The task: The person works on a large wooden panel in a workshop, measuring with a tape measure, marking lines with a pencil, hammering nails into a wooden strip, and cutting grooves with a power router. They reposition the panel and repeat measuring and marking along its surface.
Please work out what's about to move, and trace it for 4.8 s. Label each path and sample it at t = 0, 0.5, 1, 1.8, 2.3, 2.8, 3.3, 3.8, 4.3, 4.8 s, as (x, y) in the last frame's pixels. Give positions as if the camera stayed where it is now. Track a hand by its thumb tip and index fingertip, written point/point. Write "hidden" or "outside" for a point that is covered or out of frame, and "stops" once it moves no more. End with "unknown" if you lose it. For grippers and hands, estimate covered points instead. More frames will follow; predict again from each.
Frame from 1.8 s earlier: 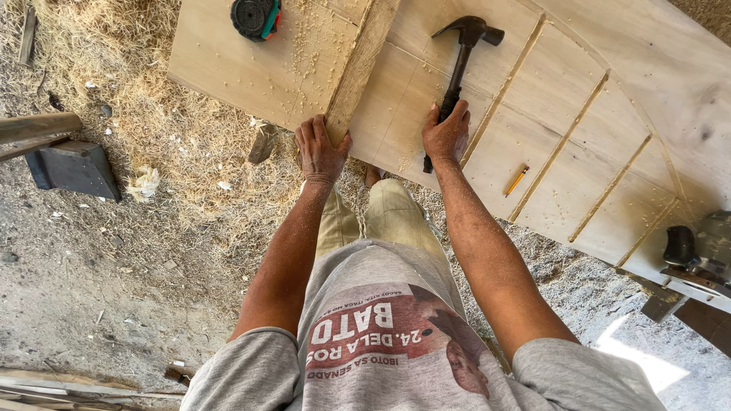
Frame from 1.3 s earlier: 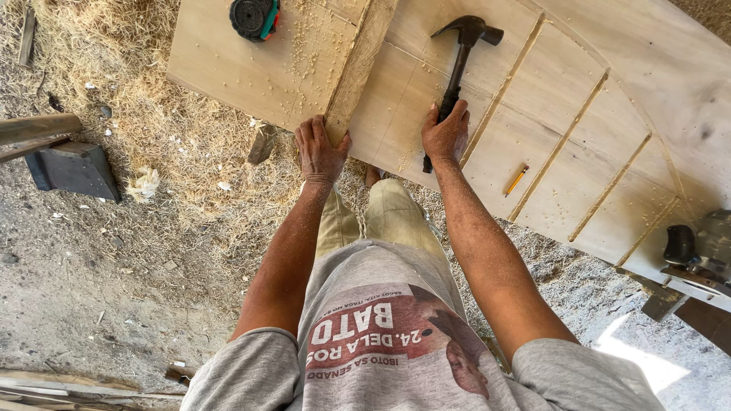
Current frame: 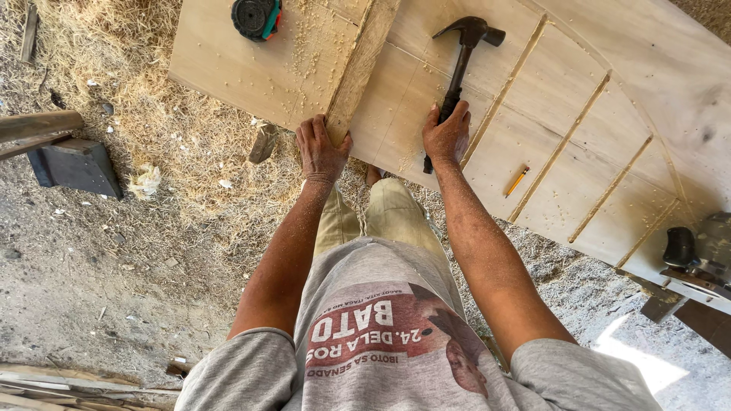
black claw hammer: (460, 71) (459, 70) (469, 67) outside outside outside (417, 119) (363, 146) (461, 251) (380, 153)
left hand: (351, 128)/(322, 101) (353, 128)/(321, 101) (377, 87)/outside (381, 34)/outside (381, 36)/outside (375, 53)/outside (318, 116)/(282, 126) (339, 117)/(329, 129) (340, 117)/(327, 129) (336, 117)/(322, 124)
right hand: (432, 94)/(456, 93) (431, 94)/(455, 92) (453, 88)/(463, 101) (448, 8)/(449, 36) (470, 0)/(478, 11) (466, 30)/(462, 54) (423, 156)/(417, 169) (378, 177)/(384, 185) (409, 247)/(407, 219) (386, 183)/(390, 188)

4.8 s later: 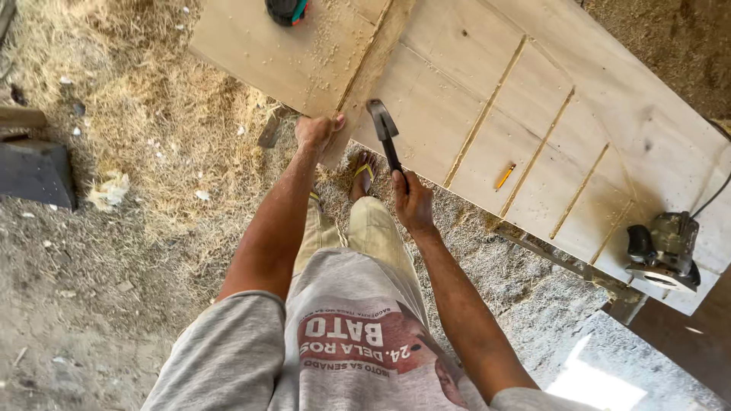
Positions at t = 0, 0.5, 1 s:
black claw hammer: (388, 144) (446, 173) (513, 182)
black and teal tape measure: (287, 9) outside (448, 112)
left hand: (346, 111)/(328, 121) (327, 16)/outside (469, 122)/(463, 105)
right hand: (395, 172)/(396, 180) (436, 200)/(443, 207) (494, 199)/(500, 209)

